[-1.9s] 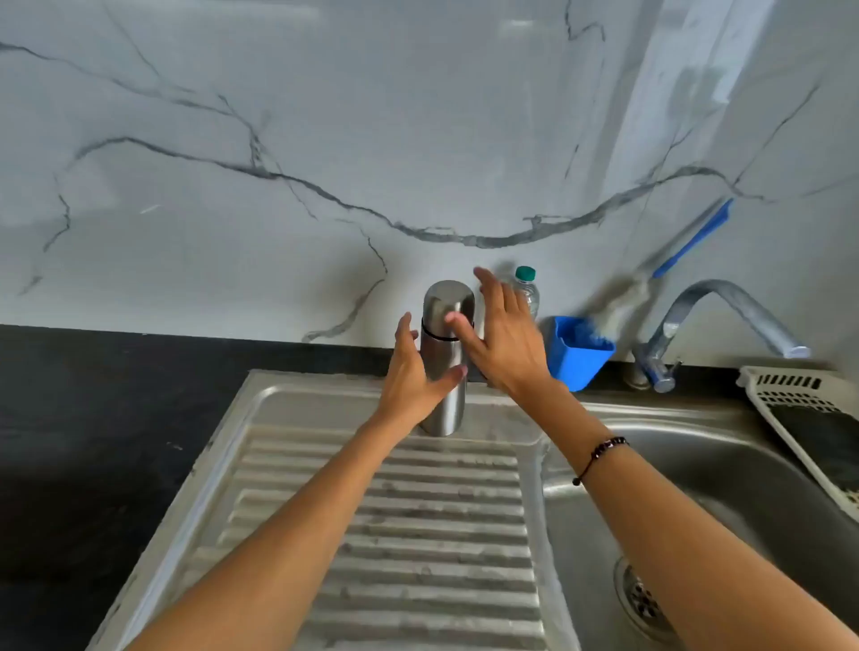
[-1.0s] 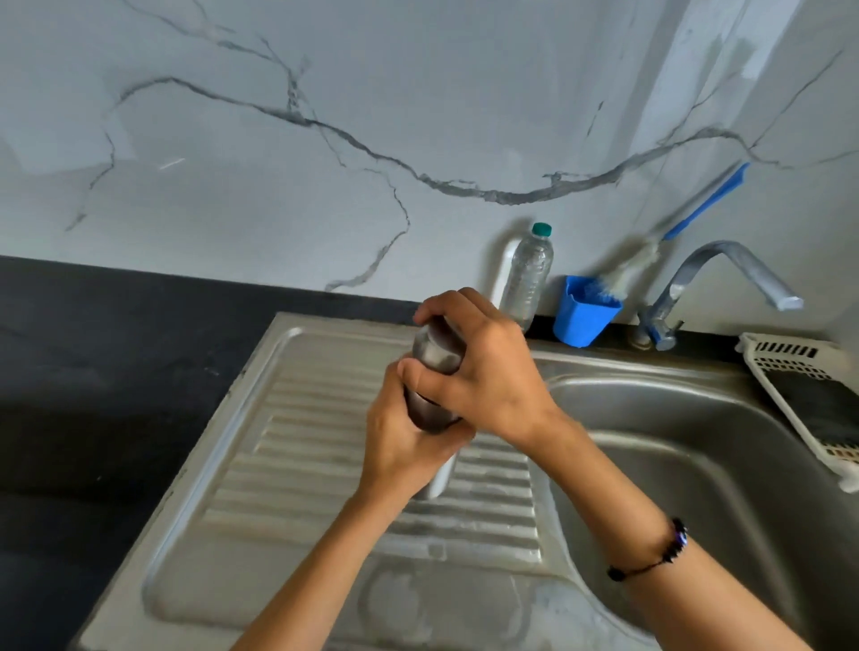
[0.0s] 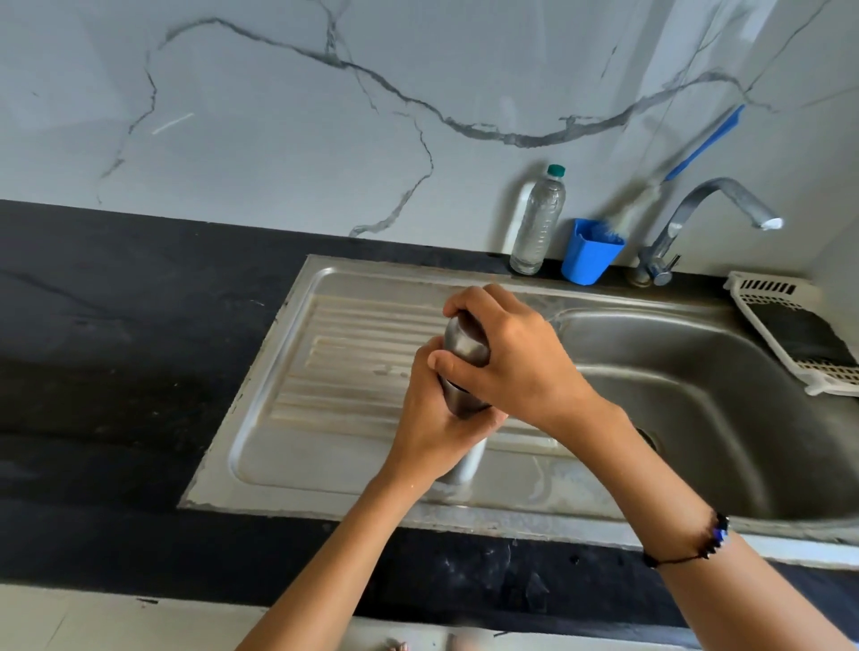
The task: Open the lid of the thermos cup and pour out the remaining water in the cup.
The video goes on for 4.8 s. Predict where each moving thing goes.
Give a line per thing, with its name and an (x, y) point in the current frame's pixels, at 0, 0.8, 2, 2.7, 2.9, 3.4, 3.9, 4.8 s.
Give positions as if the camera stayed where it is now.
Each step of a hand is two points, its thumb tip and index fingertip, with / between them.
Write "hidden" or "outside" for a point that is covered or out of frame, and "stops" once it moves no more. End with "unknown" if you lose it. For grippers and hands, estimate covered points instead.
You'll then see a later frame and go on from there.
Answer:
steel thermos cup lid: (466, 349) (461, 371) (492, 372) (488, 365) (491, 356) (487, 309) (487, 334) hidden
left hand: (504, 403)/(464, 344) (500, 416)/(478, 367) (501, 430)/(486, 375) (498, 423)/(478, 355) (498, 424)/(475, 357) (493, 424)/(469, 361) (496, 427)/(470, 360) (503, 430)/(476, 370)
right hand: (423, 353)/(442, 305) (433, 363)/(443, 348) (433, 376)/(468, 340) (446, 397)/(458, 329) (516, 373)/(441, 347) (501, 329)/(468, 298) (498, 350)/(466, 307) (443, 367)/(486, 335)

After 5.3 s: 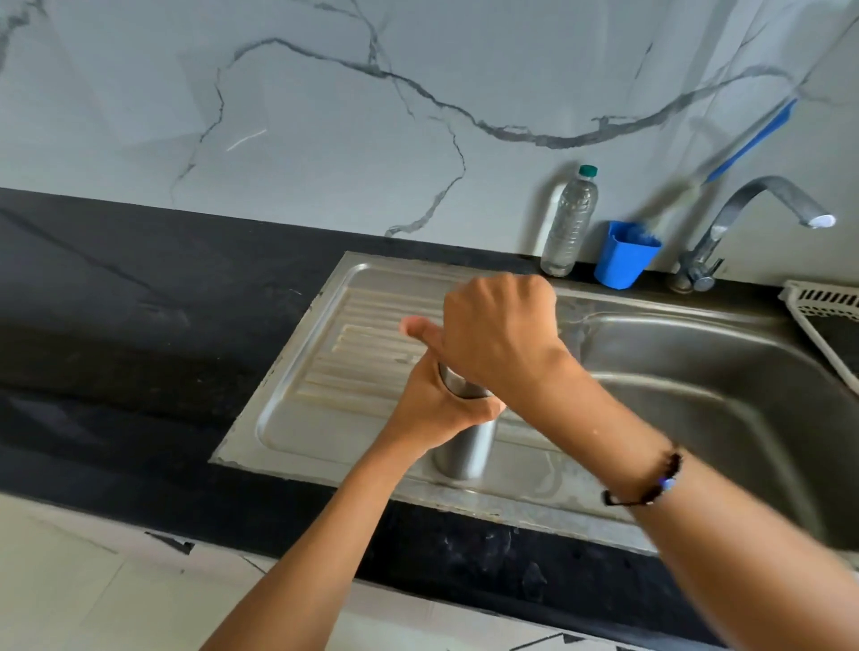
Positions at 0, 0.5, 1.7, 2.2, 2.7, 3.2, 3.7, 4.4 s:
black thermos stopper: (468, 331) (464, 339) (474, 337) (477, 343) (474, 333) (477, 344) (485, 325) (504, 359)
left hand: (496, 409)/(478, 376) (497, 411)/(493, 363) (497, 418)/(497, 363) (498, 419)/(494, 362) (499, 418)/(495, 362) (499, 421)/(494, 367) (498, 419)/(492, 364) (503, 413)/(498, 361)
right hand: (398, 316)/(472, 330) (436, 339)/(472, 332) (444, 375)/(467, 305) (459, 379)/(420, 318) (439, 369)/(455, 307) (488, 360)/(436, 344) (476, 354)/(440, 323) (507, 374)/(494, 344)

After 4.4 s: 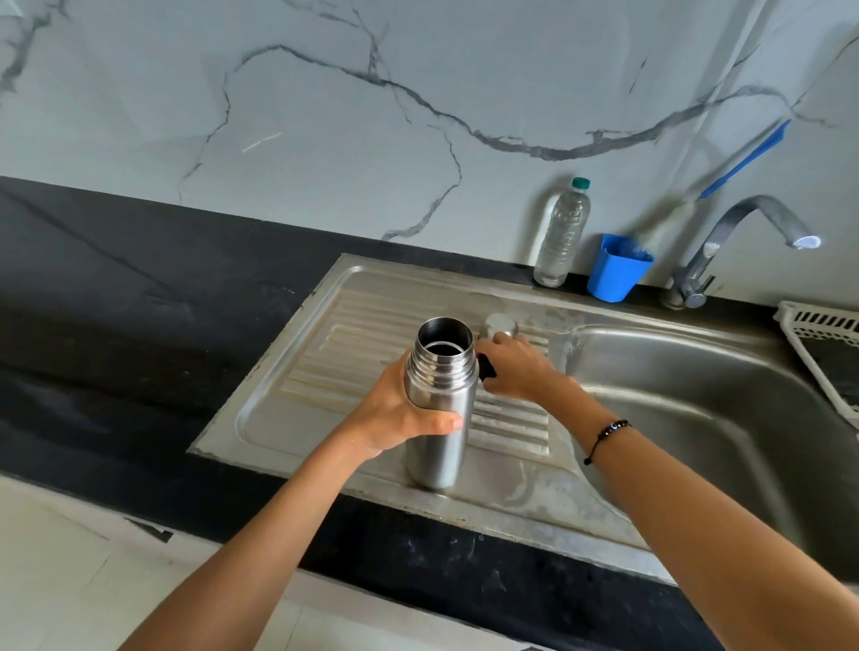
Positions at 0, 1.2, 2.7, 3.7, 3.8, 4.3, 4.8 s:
stainless steel thermos body: (439, 423) (593, 401) (699, 434) (700, 420) (701, 419) (699, 414) (702, 411)
left hand: (465, 417)/(467, 367) (642, 409)/(621, 355) (737, 473)/(728, 425) (738, 463)/(742, 412) (740, 462)/(743, 411) (737, 453)/(741, 405) (740, 451)/(746, 404)
right hand: (487, 381)/(476, 350) (683, 450)/(695, 425) (831, 520)/(817, 509) (832, 521)/(825, 515) stops

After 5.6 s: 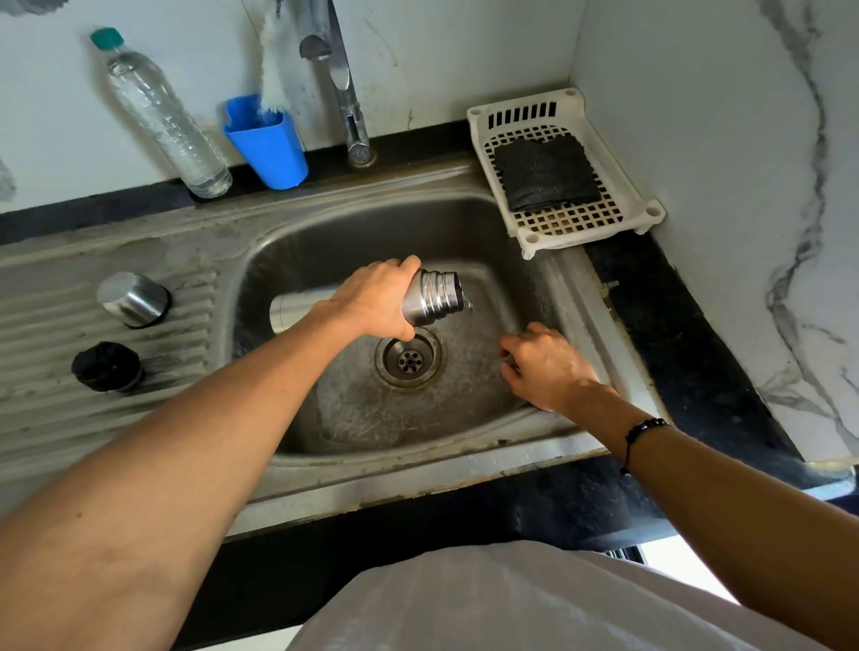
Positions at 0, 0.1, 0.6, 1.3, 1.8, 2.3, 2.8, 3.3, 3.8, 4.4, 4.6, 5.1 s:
stainless steel thermos body: (365, 305) (366, 304) (364, 299) (357, 299) (352, 298) (349, 301) (342, 297) stops
left hand: (411, 333)/(413, 273) (412, 332)/(413, 273) (409, 328)/(414, 265) (404, 329)/(406, 265) (400, 329)/(402, 263) (396, 331)/(398, 267) (390, 327)/(394, 266) (390, 328)/(394, 263) stops

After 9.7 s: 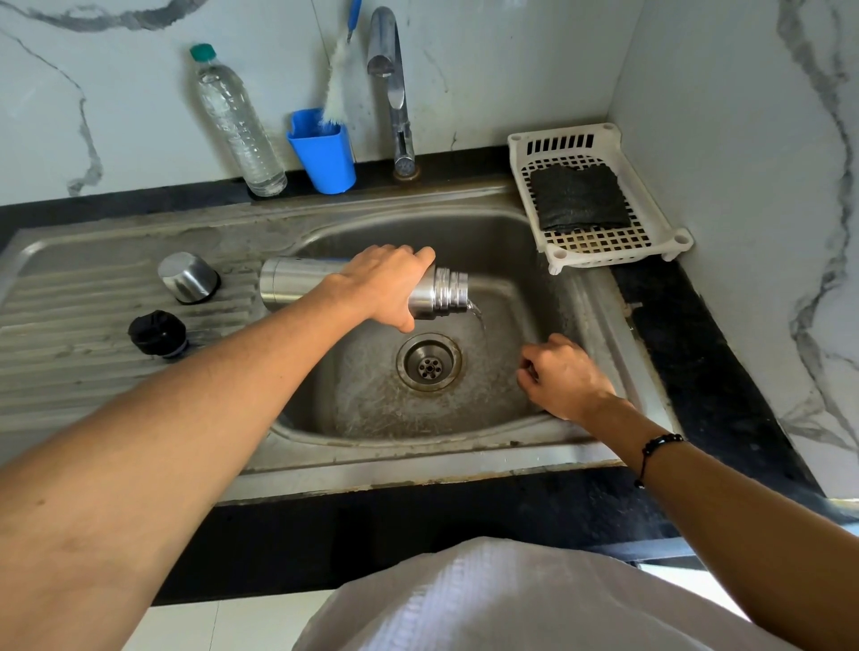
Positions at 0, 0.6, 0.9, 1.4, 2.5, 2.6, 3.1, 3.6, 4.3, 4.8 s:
stainless steel thermos body: (365, 287) (362, 289) (361, 288) (356, 288) (352, 287) (352, 285) (349, 286) (348, 283) stops
left hand: (407, 325)/(420, 263) (405, 326)/(416, 267) (404, 326)/(417, 268) (402, 326)/(414, 266) (399, 325)/(413, 266) (399, 325)/(414, 264) (396, 325)/(412, 263) (394, 325)/(411, 266) (391, 324)/(408, 264) (385, 326)/(408, 270)

